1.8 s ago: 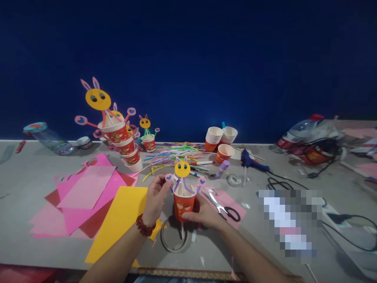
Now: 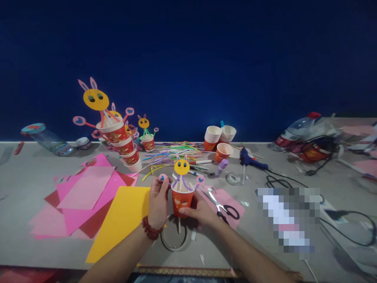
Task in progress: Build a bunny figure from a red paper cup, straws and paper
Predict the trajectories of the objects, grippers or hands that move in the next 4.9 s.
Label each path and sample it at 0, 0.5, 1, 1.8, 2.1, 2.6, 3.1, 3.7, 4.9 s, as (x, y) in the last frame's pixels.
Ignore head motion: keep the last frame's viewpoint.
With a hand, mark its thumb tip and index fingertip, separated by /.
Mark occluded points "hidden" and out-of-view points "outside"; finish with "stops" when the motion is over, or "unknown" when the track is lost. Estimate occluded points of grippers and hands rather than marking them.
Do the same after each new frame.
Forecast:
red cup bunny with purple straw arms: (182, 199) (184, 199) (183, 199) (174, 194) (175, 196) (175, 194) (173, 192) (175, 194) (194, 213)
left hand: (168, 178)/(166, 180) (185, 193)/(183, 184) (183, 193)/(182, 183) (180, 193)/(173, 181) (182, 195)/(172, 180) (180, 192)/(171, 180) (178, 193)/(169, 178) (182, 196)/(173, 179) (198, 227)/(196, 191)
right hand: (180, 211)/(180, 194) (185, 208)/(184, 193) (198, 188)/(198, 184) (185, 205)/(188, 199) (175, 216)/(178, 214) (170, 220)/(174, 226) (175, 220)/(181, 224) (179, 217)/(179, 221) unknown

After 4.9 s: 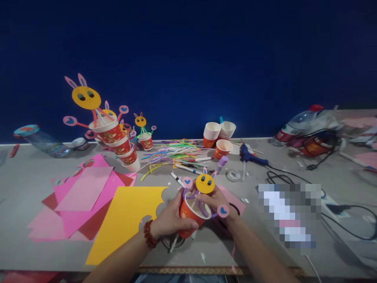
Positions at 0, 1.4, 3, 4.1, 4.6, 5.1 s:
red cup bunny with purple straw arms: (193, 213) (190, 209) (181, 197) (179, 184) (163, 120) (144, 121)
left hand: (198, 227)/(195, 190) (192, 216)/(188, 185) (189, 210)/(178, 184) unknown

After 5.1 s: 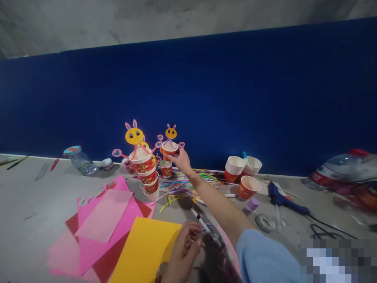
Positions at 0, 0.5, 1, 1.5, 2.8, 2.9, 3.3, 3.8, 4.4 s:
red cup bunny with purple straw arms: (169, 151) (171, 153) (179, 160) (188, 160) (227, 216) (227, 215) (228, 213) (220, 205) (217, 205)
red cup bunny with green straw arms: (166, 169) (166, 169) (169, 172) (174, 170) (197, 217) (197, 217) (194, 215) (197, 220) (197, 218)
left hand: (200, 237)/(202, 234) (196, 231)/(198, 228) (180, 185)/(168, 174) (181, 172)/(171, 160) (210, 229)/(190, 200) (211, 230)/(191, 201) (207, 227)/(188, 198) (212, 233)/(192, 201) (210, 233)/(191, 200)
right hand: (166, 155)/(173, 150) (168, 156)/(174, 151) (175, 163)/(181, 155) (185, 162)/(191, 155) (217, 225)/(232, 205) (218, 226)/(231, 204) (224, 225)/(234, 195) (216, 214)/(224, 190) (213, 211)/(221, 189)

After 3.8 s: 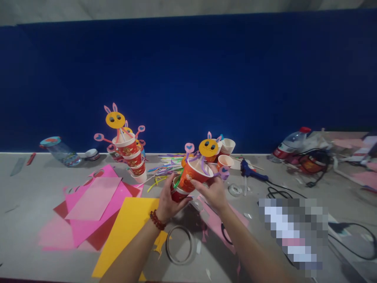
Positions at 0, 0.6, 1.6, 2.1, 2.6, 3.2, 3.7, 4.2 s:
red cup bunny with purple straw arms: (195, 174) (193, 175) (182, 173) (187, 174) (188, 177) (180, 170) (167, 140) (151, 146)
red cup bunny with green straw arms: (180, 191) (180, 190) (176, 190) (179, 192) (180, 193) (177, 188) (166, 155) (152, 157)
left hand: (190, 198)/(174, 175) (189, 198)/(173, 174) (183, 191)/(168, 172) (186, 194)/(172, 175) (186, 197)/(174, 176) (181, 187)/(169, 170) (168, 189)/(161, 177) (170, 191)/(169, 184)
right hand: (191, 180)/(199, 163) (190, 179)/(197, 162) (199, 181)/(211, 167) (189, 182)/(199, 164) (189, 181)/(192, 166) (181, 198)/(185, 178) (163, 159)/(168, 153) (150, 161)/(153, 154)

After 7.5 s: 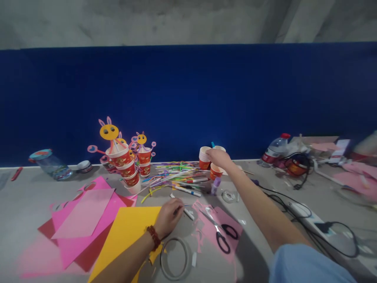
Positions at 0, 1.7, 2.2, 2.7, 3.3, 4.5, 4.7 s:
plain red paper cup: hidden (182, 210) (176, 215) (173, 212) (171, 210) (172, 213) (178, 216)
black-handled scissors: (219, 229) (219, 229) (215, 227) (216, 226) (207, 213) (202, 209) (203, 212)
left hand: (184, 207)/(187, 210) (181, 209)/(183, 196) (181, 232)/(173, 200) unknown

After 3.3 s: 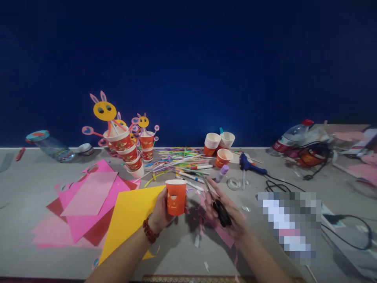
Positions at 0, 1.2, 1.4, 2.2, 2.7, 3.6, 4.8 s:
plain red paper cup: (176, 197) (177, 200) (183, 203) (185, 201) (180, 195) (181, 194) (175, 189)
black-handled scissors: (217, 204) (210, 200) (213, 203) (214, 207) (203, 209) (206, 212) (206, 207)
left hand: (168, 187)/(184, 193) (170, 188)/(186, 192) (177, 192)/(184, 183) (181, 198)/(182, 201) (176, 192)/(178, 194) (179, 195)/(181, 196) (178, 196)/(184, 196)
right hand: (218, 202)/(207, 181) (204, 190)/(198, 183) (201, 194)/(196, 187) (203, 200)/(198, 184) (194, 204)/(185, 208) (193, 204)/(184, 200) (192, 198)/(183, 202)

